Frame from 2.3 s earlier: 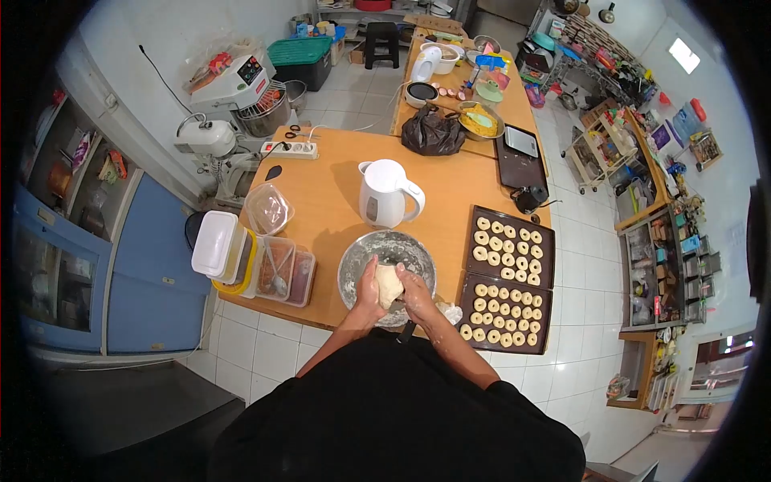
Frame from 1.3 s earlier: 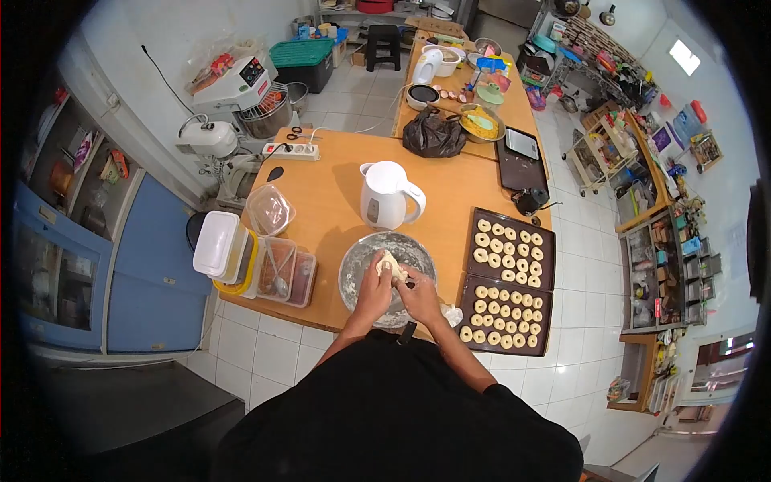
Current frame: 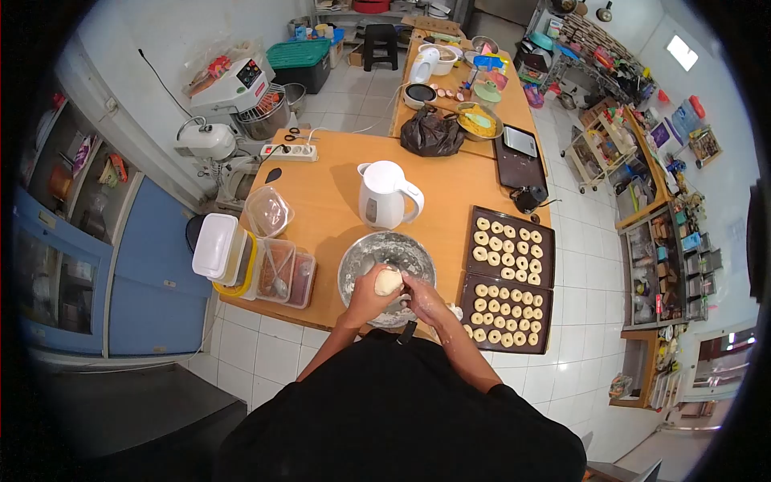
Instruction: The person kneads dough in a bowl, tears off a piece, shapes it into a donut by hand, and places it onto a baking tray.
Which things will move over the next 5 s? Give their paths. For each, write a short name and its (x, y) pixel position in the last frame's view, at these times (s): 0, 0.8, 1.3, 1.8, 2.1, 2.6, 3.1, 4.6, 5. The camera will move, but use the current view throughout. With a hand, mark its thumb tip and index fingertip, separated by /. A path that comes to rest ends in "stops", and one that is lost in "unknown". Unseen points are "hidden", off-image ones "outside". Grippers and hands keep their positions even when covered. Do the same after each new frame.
pale dough ball: (388, 282) (394, 282) (395, 274) (401, 271) (392, 283) (394, 296) (396, 291) (408, 294) (385, 275)
left hand: (401, 286)/(393, 268) (404, 286)/(403, 276) (402, 274)/(380, 240) (397, 294)/(367, 245) (400, 299)/(388, 252) (408, 319)/(415, 273) (411, 299)/(417, 282) (418, 302)/(412, 257) (398, 277)/(392, 268)
right hand: (405, 271)/(394, 277) (377, 290)/(398, 258) (384, 274)/(392, 253) (392, 279)/(393, 260) (376, 294)/(382, 272) (383, 311)/(381, 298) (386, 297)/(383, 288) (427, 243)/(410, 244) (443, 255)/(432, 248)

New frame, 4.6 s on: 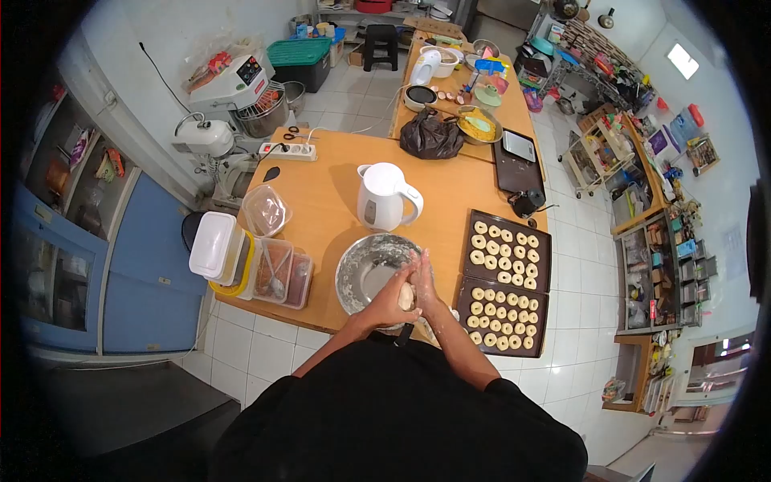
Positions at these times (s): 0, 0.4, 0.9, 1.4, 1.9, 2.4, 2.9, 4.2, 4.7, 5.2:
pale dough ball: (406, 296) (383, 277) (391, 277) (369, 282) (371, 282) (374, 272) (368, 266) (378, 271) (382, 285) (373, 298)
left hand: (417, 305)/(411, 261) (397, 280)/(391, 271) (392, 273)/(391, 276) (349, 268)/(338, 253) (342, 280)/(335, 265) (345, 278)/(337, 262) (346, 277)/(340, 262) stops
right hand: (426, 247)/(408, 247) (443, 258)/(430, 251) (418, 267)/(407, 269) (364, 279)/(365, 278) (369, 266)/(369, 277) (380, 252)/(372, 252) (381, 242)/(370, 243) (374, 258)/(371, 260) (383, 278)/(385, 270) (367, 285)/(368, 296)

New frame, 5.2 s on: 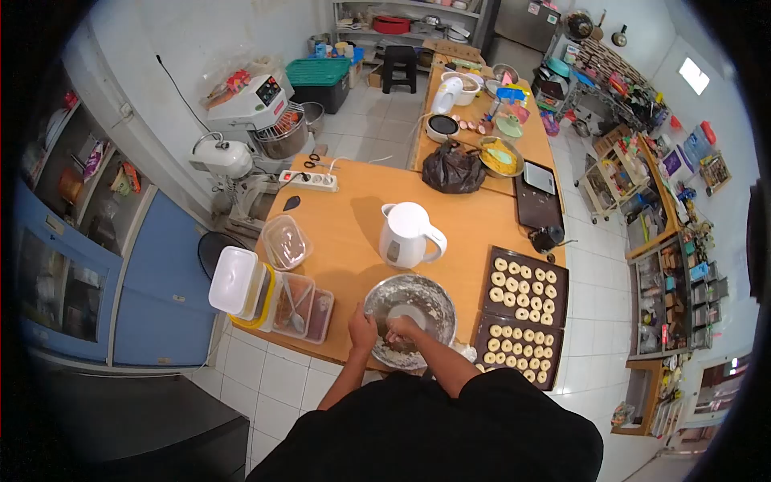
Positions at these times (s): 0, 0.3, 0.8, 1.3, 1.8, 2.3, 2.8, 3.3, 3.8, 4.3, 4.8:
pale dough ball: (393, 334) (394, 324) (393, 317) (400, 329) (411, 327) (410, 325) (402, 326) (407, 321) (405, 336) (398, 330) (405, 325)
right hand: (387, 321)/(388, 331) (390, 307)/(387, 314) (385, 312)/(380, 314) (401, 310)/(392, 319) (406, 328)/(410, 320) (397, 332)/(399, 338) (396, 311)/(394, 325) (406, 324)/(402, 311) (403, 338)/(399, 329) (395, 329)/(395, 327) (428, 300)/(419, 306)

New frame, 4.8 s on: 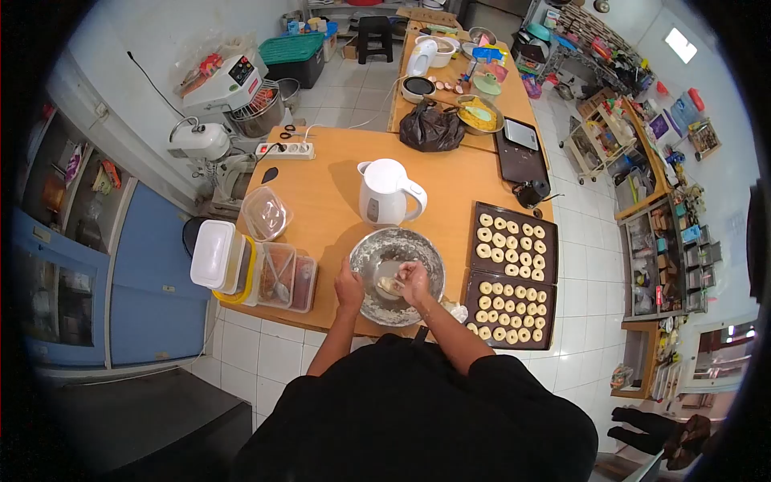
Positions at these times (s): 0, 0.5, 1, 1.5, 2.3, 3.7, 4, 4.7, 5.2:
right hand: (412, 258)/(403, 265) (376, 295)/(386, 292) (375, 277)/(377, 289) (384, 269)/(370, 277) (387, 304)/(394, 299) (380, 290)/(393, 290) (378, 288)/(387, 287) (417, 262)/(402, 257) (375, 293)/(383, 297)

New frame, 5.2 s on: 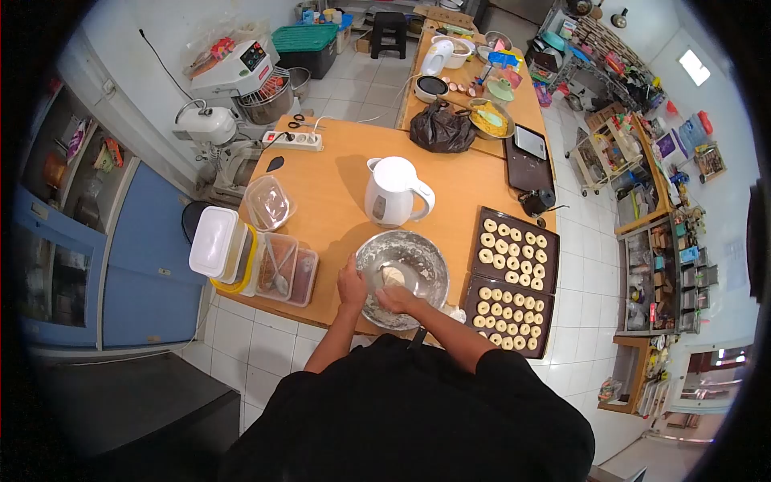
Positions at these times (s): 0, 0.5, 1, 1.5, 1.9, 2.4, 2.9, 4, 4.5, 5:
pale dough ball: (393, 277) (394, 276) (386, 275) (399, 289) (395, 287) (411, 280) (402, 282) (410, 277) (411, 277) (392, 286)
right hand: (376, 291)/(383, 296) (371, 277)/(377, 287) (398, 248)/(394, 255) (379, 305)/(377, 310) (395, 267)/(380, 277) (398, 287)/(403, 302) (392, 291)/(398, 292) (395, 299)/(405, 296) (387, 276)/(388, 282) (403, 264)/(390, 269)

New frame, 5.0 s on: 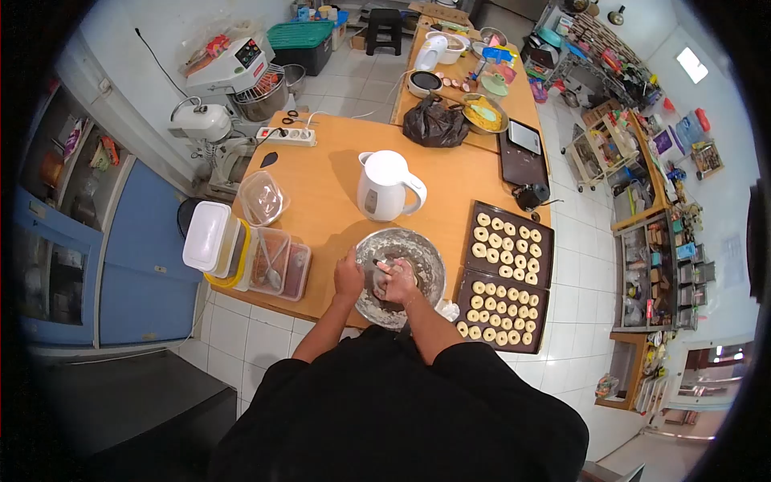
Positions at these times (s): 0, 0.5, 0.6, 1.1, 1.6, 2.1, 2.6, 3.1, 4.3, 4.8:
pale dough ball: (384, 280) (398, 272) (398, 276) (404, 285) (408, 264) (392, 263) (391, 262) (391, 263) (403, 276) (397, 267)
left hand: (357, 263)/(352, 243) (358, 263)/(354, 244) (357, 264)/(352, 245) (358, 264)/(356, 245) (358, 264)/(353, 246) (364, 267)/(352, 247) (393, 271)/(396, 256) (397, 270)/(401, 261) (398, 274)/(404, 259) (400, 267)/(401, 255)
right hand: (395, 258)/(382, 263) (399, 274)/(394, 257) (399, 279)/(392, 261) (407, 283)/(411, 272) (407, 264)/(411, 254) (397, 273)/(404, 255) (401, 266)/(405, 259) (405, 273)/(405, 266) (415, 279)/(417, 287) (423, 272)/(421, 270)

